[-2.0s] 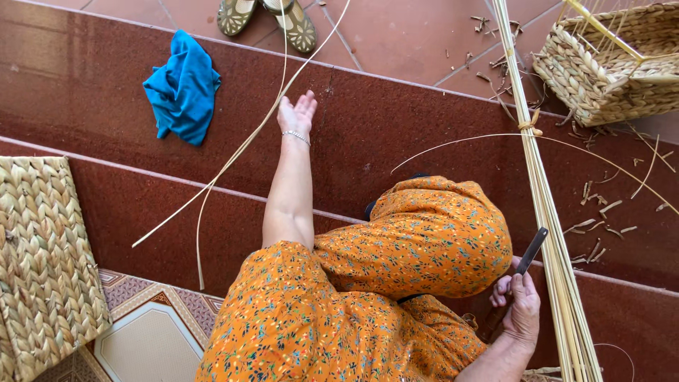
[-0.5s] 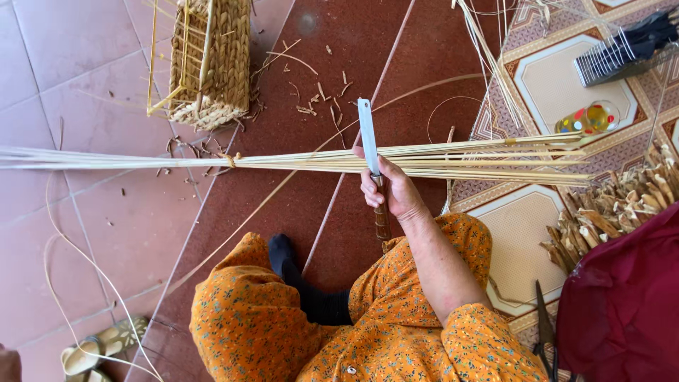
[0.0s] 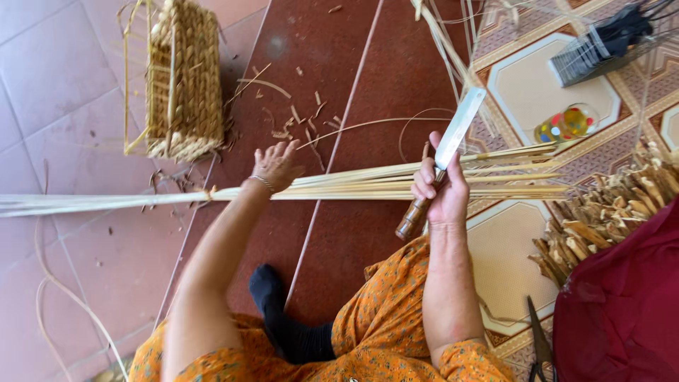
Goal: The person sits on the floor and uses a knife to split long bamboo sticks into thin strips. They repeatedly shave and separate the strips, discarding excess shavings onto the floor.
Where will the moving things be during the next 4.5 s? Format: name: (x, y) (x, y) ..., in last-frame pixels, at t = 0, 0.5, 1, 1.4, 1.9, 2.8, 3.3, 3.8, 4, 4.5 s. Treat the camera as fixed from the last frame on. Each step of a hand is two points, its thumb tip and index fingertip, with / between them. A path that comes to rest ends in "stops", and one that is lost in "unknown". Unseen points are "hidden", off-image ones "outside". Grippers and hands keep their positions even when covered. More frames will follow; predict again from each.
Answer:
knife with wooden handle: (441, 164) (421, 167) (378, 193) (311, 222) (310, 230) (438, 181) (447, 152) (391, 138) (374, 145) (371, 150)
thin bamboo strip: (302, 146) (267, 139) (123, 254) (155, 261) (157, 258) (258, 205) (190, 365) outside outside outside
left hand: (305, 166)/(295, 133) (293, 132)/(294, 125) (197, 228)/(194, 207) (281, 210)/(269, 190) (277, 215)/(272, 216) (250, 212)/(250, 209) (105, 177)/(82, 159) unknown
right hand: (459, 153)/(430, 137) (440, 151)/(411, 139) (388, 182)/(358, 167) (325, 214)/(287, 197) (325, 224)/(286, 206) (458, 177)/(433, 151) (467, 135)/(444, 127) (397, 116)/(381, 123) (377, 118)/(357, 126) (371, 125)/(354, 136)

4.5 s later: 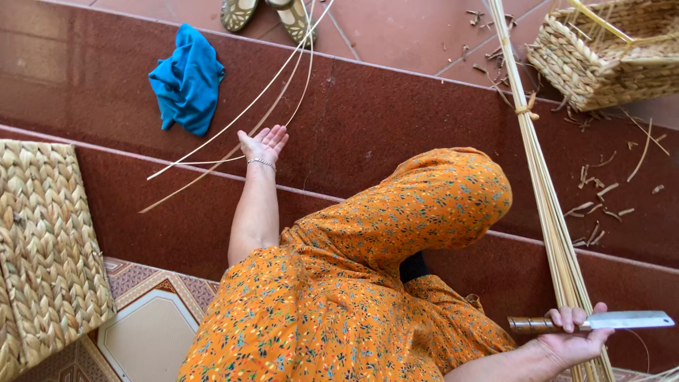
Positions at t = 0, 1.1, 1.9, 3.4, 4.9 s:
knife with wooden handle: (586, 322) outside outside outside outside
tied bundle of long bamboo sticks: (537, 164) (537, 164) (509, 203) (523, 218) (507, 223)
thin bamboo strip: (262, 120) (434, 146) (434, 146) hidden hidden
left hand: (239, 124)/(270, 122) (536, 279)/(537, 278) (547, 280)/(558, 285) (574, 324)/(580, 317) (568, 322)/(551, 307)
right hand: (624, 328)/(604, 305) outside outside/(588, 381) outside outside

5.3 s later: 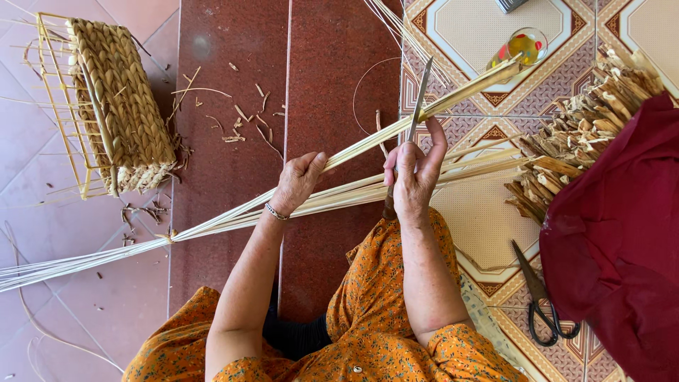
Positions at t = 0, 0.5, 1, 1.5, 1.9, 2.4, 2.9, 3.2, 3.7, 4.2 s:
knife with wooden handle: (410, 138) (431, 139) (438, 141) (444, 143) (444, 141) (425, 120) (492, 124) (501, 131) (493, 132) (486, 134)
tied bundle of long bamboo sticks: (260, 206) (262, 212) (262, 211) (264, 206) (265, 211) (264, 240) (257, 212) stops
yellow binding tape: (420, 115) (428, 108) (436, 109) (442, 111) (444, 110) (436, 158) (421, 149) (403, 156) (401, 161) (393, 167)
left hand: (325, 156)/(328, 168) (340, 170)/(331, 166) (339, 164)/(335, 165) (336, 160)/(335, 166) (334, 162)/(331, 179) (335, 193)/(320, 223) (328, 188)/(327, 192) (346, 183)/(345, 167) (396, 166)/(393, 159) (384, 202)/(390, 168)
right hand: (411, 143)/(430, 116) (441, 146)/(426, 130) (450, 152)/(424, 151) (452, 159)/(427, 150) (463, 147)/(425, 150) (439, 141)/(408, 113) (520, 141)/(485, 89) (460, 139)/(479, 102) (450, 141)/(454, 114) (436, 135)/(443, 120)

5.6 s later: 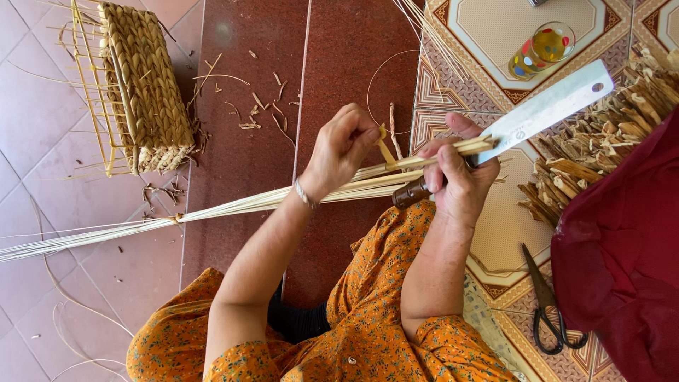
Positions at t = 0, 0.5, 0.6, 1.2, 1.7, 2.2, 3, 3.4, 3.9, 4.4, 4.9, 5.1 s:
knife with wooden handle: (501, 136) (496, 132) (496, 133) (498, 139) (485, 149) (478, 131) (477, 136) stops
yellow binding tape: (386, 151) (387, 187) (384, 180) (392, 190) (378, 134) (382, 129) (390, 119) (395, 124) (400, 141) (371, 133) (346, 126) (306, 100)
left hand: (376, 136)/(372, 141) (382, 202)/(380, 201) (378, 209)/(377, 211) (392, 175)/(389, 166) (376, 146)/(371, 148) (380, 179)/(366, 145) (384, 115)/(378, 118) (389, 119)/(383, 122) (308, 110)/(317, 119) (406, 154)/(408, 139) (333, 105)/(329, 107) (277, 95)/(274, 94)
right hand: (446, 147)/(451, 121) (442, 134)/(446, 117) (444, 134)/(450, 114) (443, 145)/(452, 115) (429, 151)/(437, 124) (431, 139)/(437, 115) (413, 148)/(431, 125) (414, 147)/(435, 129) (418, 144)/(437, 134) (413, 141)/(433, 134) (414, 139)/(433, 127) (416, 137)/(438, 125)

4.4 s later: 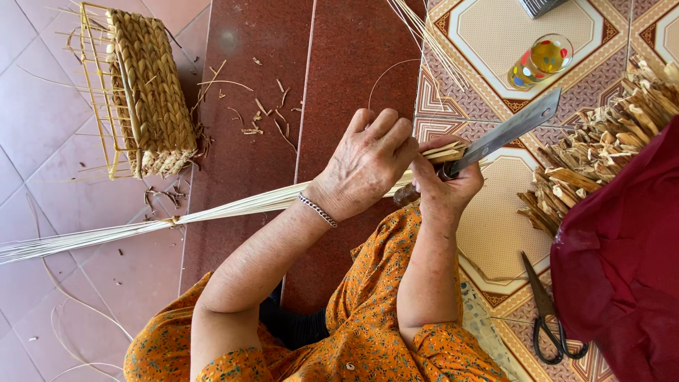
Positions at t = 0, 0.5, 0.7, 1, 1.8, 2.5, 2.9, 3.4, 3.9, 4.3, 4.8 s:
knife with wooden handle: (480, 149) (476, 148) (477, 146) (480, 145) (481, 143) (481, 140) (482, 142) (483, 143) (484, 142) (484, 140) (460, 133)
yellow binding tape: (373, 141) (347, 133) (310, 107) (267, 99) (276, 113) (284, 125) stops
left hand: (405, 162)/(407, 147) (334, 113)/(331, 115) (280, 102)/(277, 102) (259, 103)/(256, 105) (311, 124)/(314, 120) (366, 157)/(366, 143) (369, 154)/(365, 146) (370, 155)/(360, 142) (360, 155)/(357, 154) (353, 142)/(355, 144) (365, 154)/(363, 148)
right hand: (412, 150)/(432, 143) (414, 147)/(433, 136) (416, 145)/(437, 134) (418, 143)/(438, 130) (425, 141)/(436, 134) (425, 146)/(441, 124) (430, 143)/(434, 136) (431, 143)/(441, 141) (439, 140)/(444, 146) (442, 134)/(443, 135) (408, 140)/(417, 132)

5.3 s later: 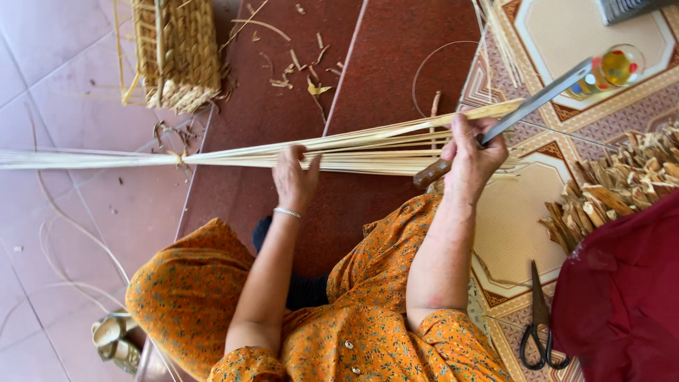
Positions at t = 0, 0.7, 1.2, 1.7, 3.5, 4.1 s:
knife with wooden handle: (499, 127) (518, 128) (501, 126) (520, 119) hidden (613, 147)
tied bundle of long bamboo sticks: (271, 155) (261, 151) (252, 148) (244, 140) (270, 144) (224, 156)
left hand: (327, 157)/(312, 146) (324, 149)/(322, 150) (361, 145)/(358, 110) (369, 137)/(367, 108) (201, 134)/(209, 128) (162, 159)/(163, 139)
right hand: (459, 115)/(464, 126) (484, 108)/(487, 116) (479, 97)/(482, 104) (505, 88)/(511, 93) (585, 117)/(588, 110) (548, 122)/(548, 92)

